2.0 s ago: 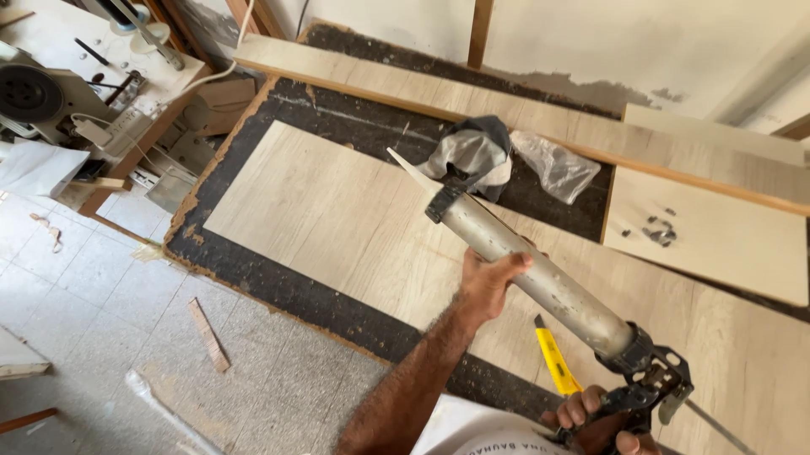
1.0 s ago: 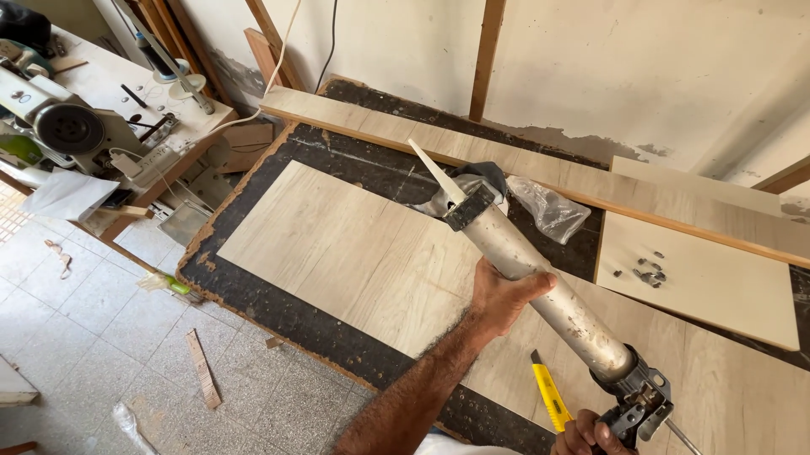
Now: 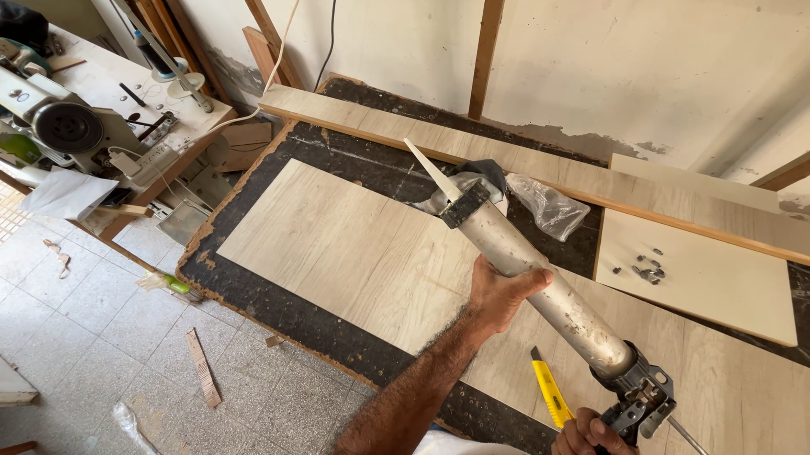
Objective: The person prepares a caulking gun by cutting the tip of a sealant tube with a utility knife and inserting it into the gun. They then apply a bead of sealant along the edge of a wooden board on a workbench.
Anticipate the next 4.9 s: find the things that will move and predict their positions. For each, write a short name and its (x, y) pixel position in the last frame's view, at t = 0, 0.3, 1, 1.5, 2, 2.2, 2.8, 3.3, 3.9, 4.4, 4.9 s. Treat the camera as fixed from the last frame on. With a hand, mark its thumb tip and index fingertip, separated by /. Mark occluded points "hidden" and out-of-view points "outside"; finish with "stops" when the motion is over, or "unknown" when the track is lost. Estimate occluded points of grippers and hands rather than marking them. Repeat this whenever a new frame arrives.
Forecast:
metal caulking gun: (545, 292) (546, 292) (544, 294) (543, 296) (552, 305) (562, 311) (575, 323) (561, 328) (559, 351) (447, 266) (275, 371)
left hand: (550, 273)/(536, 263) (549, 275)/(536, 266) (546, 276)/(535, 267) (546, 277)/(535, 266) (558, 292)/(549, 283) (575, 305)/(562, 290) (590, 320)/(579, 308) (568, 314)/(560, 308) (541, 313)/(527, 316) (403, 213)/(437, 221) (309, 358)/(290, 344)
right hand: (592, 421)/(594, 440) (592, 423)/(596, 442) (588, 427)/(594, 445) (590, 429)/(595, 448) (609, 434)/(579, 412) (608, 432)/(584, 413) (615, 438)/(591, 415) (613, 439)/(597, 421) (638, 441)/(629, 445) outside/(532, 448) (540, 415)/(555, 387)

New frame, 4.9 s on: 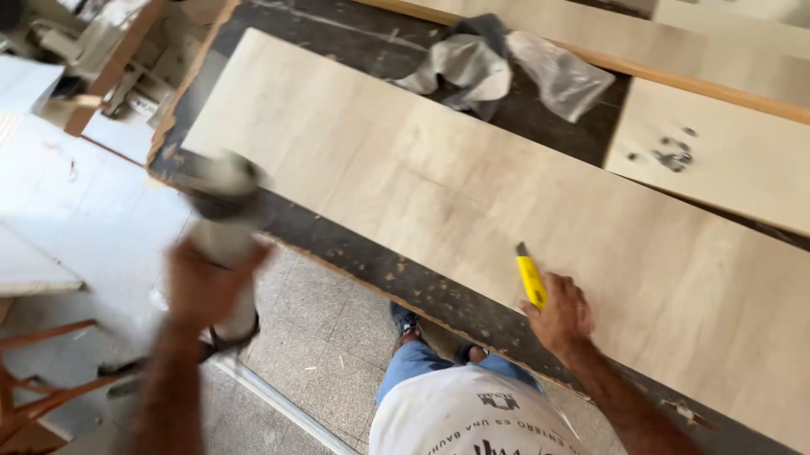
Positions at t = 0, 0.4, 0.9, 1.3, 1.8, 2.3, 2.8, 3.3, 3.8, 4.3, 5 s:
metal caulking gun: (228, 265) (274, 372) (273, 362) (278, 361) (285, 355) (284, 355) (285, 354) (286, 357) (281, 356) (271, 352) (219, 286)
yellow utility knife: (530, 278) (453, 282) (351, 277) (351, 275) (342, 270) (342, 269) (341, 268) (333, 260) (342, 258) (332, 263) (293, 270)
left hand: (264, 252)/(244, 238) (316, 361)/(307, 339) (307, 347)/(305, 334) (312, 341)/(310, 332) (320, 333)/(313, 326) (320, 332)/(312, 324) (322, 331)/(313, 324) (323, 335)/(314, 327) (317, 334)/(311, 326) (301, 339)/(299, 329) (264, 297)/(268, 275)
right hand: (525, 304)/(544, 279) (461, 307)/(461, 283) (369, 291)/(371, 279) (370, 285)/(374, 270) (364, 281)/(368, 268) (368, 281)/(371, 267) (370, 280)/(372, 266) (368, 271)/(368, 258) (373, 270)/(377, 250) (361, 276)/(374, 260) (325, 293)/(340, 292)

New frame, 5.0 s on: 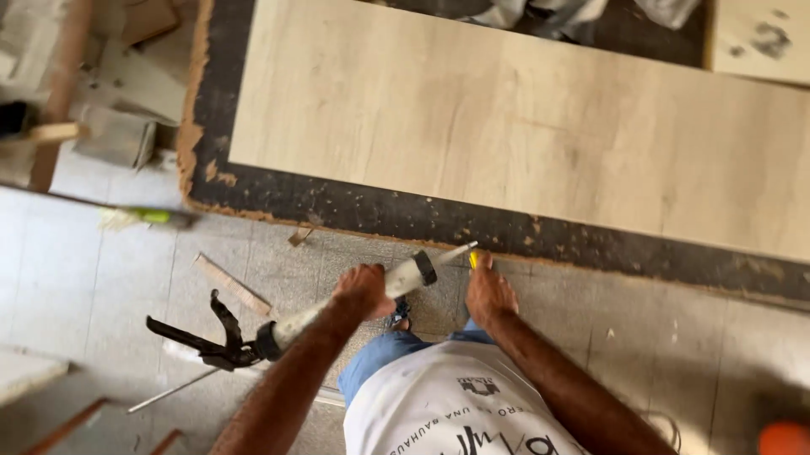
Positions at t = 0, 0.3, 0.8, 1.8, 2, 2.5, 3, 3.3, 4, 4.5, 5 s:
metal caulking gun: (335, 307) (329, 298) (338, 293) (354, 310) (356, 310) (349, 290) (469, 278) (559, 311) (729, 357) (762, 364) outside
yellow utility knife: (475, 260) (470, 261) (471, 260) (474, 244) (456, 231) (468, 231) stops
left hand: (396, 302)/(379, 279) (391, 296)/(376, 275) (393, 297)/(379, 277) (381, 322)/(377, 293) (383, 324)/(376, 296) (375, 291)/(354, 268) (465, 273)/(450, 254) (589, 316)/(574, 304) outside outside outside
right hand: (470, 276)/(480, 270) (470, 271)/(480, 267) (468, 270)/(477, 268) (471, 257)/(477, 239) (458, 250)/(463, 218) (466, 324)/(474, 311) (494, 335)/(512, 319) (525, 356)/(574, 339) (663, 370)/(662, 373) (701, 389)/(696, 399) (755, 373)/(754, 384)

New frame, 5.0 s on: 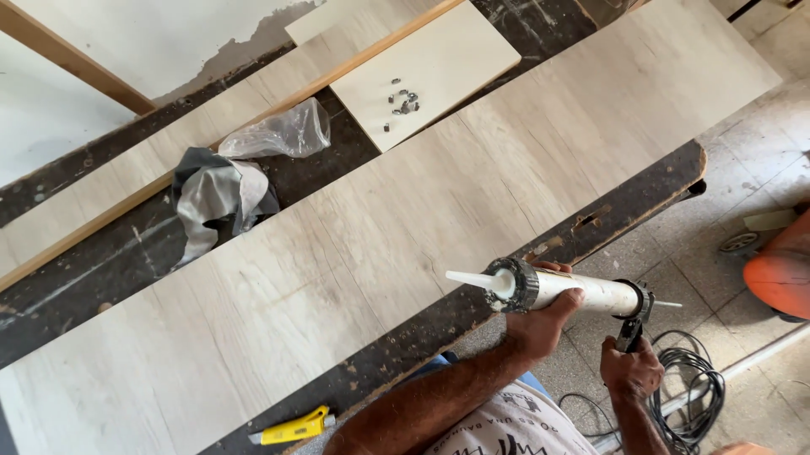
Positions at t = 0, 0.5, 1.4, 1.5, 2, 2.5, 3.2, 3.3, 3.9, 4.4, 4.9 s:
metal caulking gun: (582, 294) (524, 235) (521, 178) (522, 177) (516, 165) (512, 165) (521, 166) (522, 166) (529, 175) (521, 144) (522, 145)
left hand: (576, 293)/(561, 271) (474, 214)/(475, 204) (483, 146)/(482, 147) (481, 145)/(482, 147) (476, 135)/(476, 138) (470, 133)/(471, 137) (484, 133)/(483, 138) (485, 134)/(485, 139) (497, 146)/(496, 147) (489, 116)/(487, 130) (494, 126)/(492, 145)
right hand: (610, 337)/(622, 341) (633, 324)/(621, 312) (653, 238)/(642, 261) (650, 232)/(643, 258) (647, 220)/(642, 244) (638, 220)/(636, 243) (649, 219)/(619, 226) (647, 217)/(613, 222) (622, 196)/(620, 214) (607, 155)/(610, 181) (608, 136)/(621, 164)

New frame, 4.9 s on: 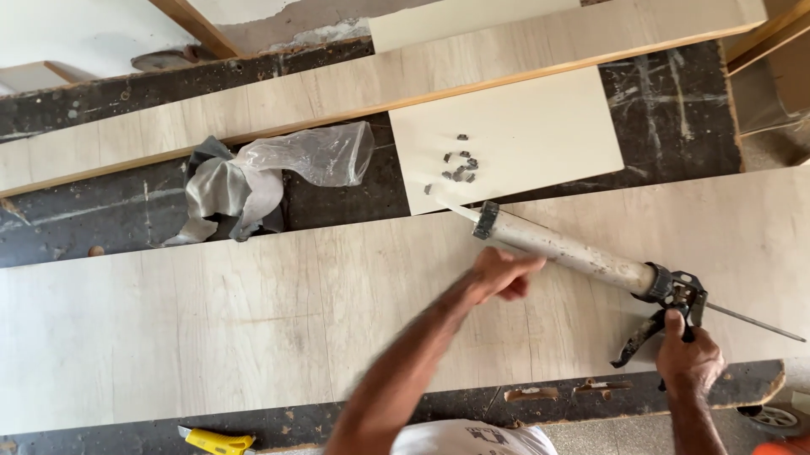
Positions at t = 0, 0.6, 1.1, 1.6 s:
left hand: (539, 264)/(526, 284) (425, 200)/(430, 178) (432, 197)/(433, 196) (423, 195)/(430, 173)
right hand: (674, 307)/(673, 338) (657, 307)/(685, 303) (474, 231)/(472, 215) (452, 214)/(441, 192)

